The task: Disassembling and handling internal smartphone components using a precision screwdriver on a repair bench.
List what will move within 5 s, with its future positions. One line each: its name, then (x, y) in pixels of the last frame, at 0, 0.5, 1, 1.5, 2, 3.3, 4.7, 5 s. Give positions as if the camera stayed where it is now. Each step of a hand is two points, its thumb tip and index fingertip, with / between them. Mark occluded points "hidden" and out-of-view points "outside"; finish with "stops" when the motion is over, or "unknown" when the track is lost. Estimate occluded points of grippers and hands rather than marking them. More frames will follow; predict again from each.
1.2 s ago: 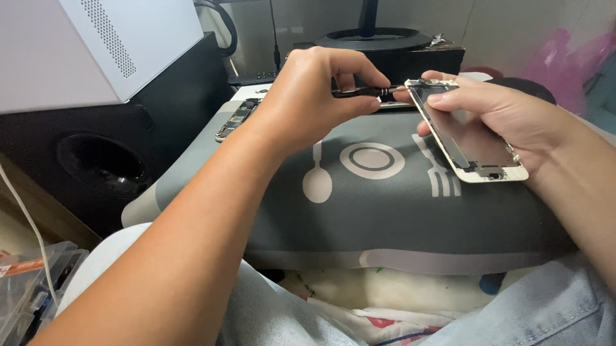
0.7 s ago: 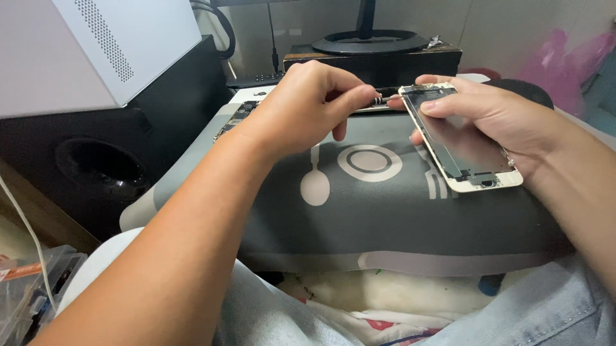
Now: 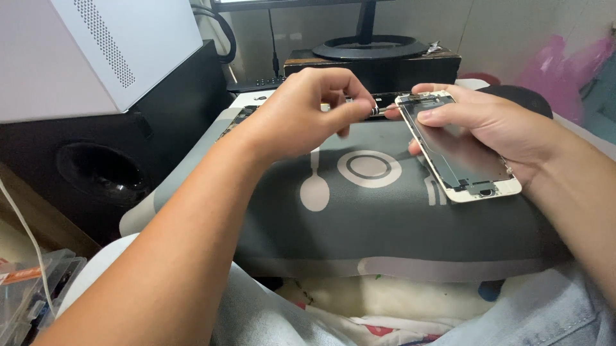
white-framed phone screen assembly: (457, 147) (458, 148) (462, 134) (463, 113) (458, 109) (448, 102) stops
black precision screwdriver: (358, 112) (359, 115) (268, 95) hidden hidden (378, 114) stops
left hand: (368, 106)/(366, 118) (371, 119)/(374, 110) (278, 100)/(290, 106) (290, 126)/(309, 136) (265, 131)/(310, 137) (390, 115)/(388, 119) (388, 113)/(388, 119) (386, 124)/(388, 116)
right hand: (425, 115)/(413, 93) (425, 116)/(414, 93) (444, 111)/(435, 94) (454, 98)/(424, 88) (449, 102)/(424, 79) (438, 87)/(416, 81) stops

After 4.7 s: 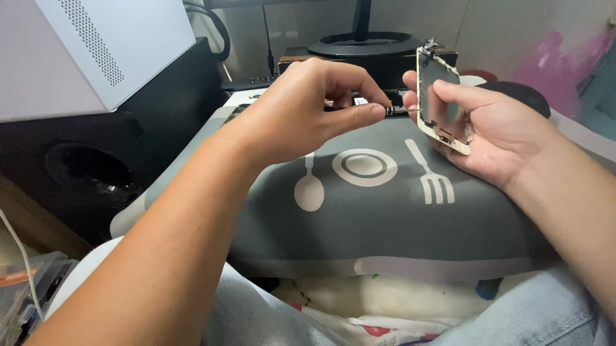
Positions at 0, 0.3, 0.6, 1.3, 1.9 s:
white-framed phone screen assembly: (444, 100) (443, 101) (436, 106) stops
black precision screwdriver: (371, 111) (368, 111) (361, 120) (360, 131) (362, 132)
left hand: (382, 111)/(382, 118) (381, 122)/(383, 115) (375, 140)/(383, 123) (375, 113)/(367, 132) (379, 138)/(380, 133)
right hand: (433, 86)/(410, 79) (433, 89)/(409, 81) (423, 96)/(416, 93) (423, 100)/(404, 93) (425, 103)/(400, 96)

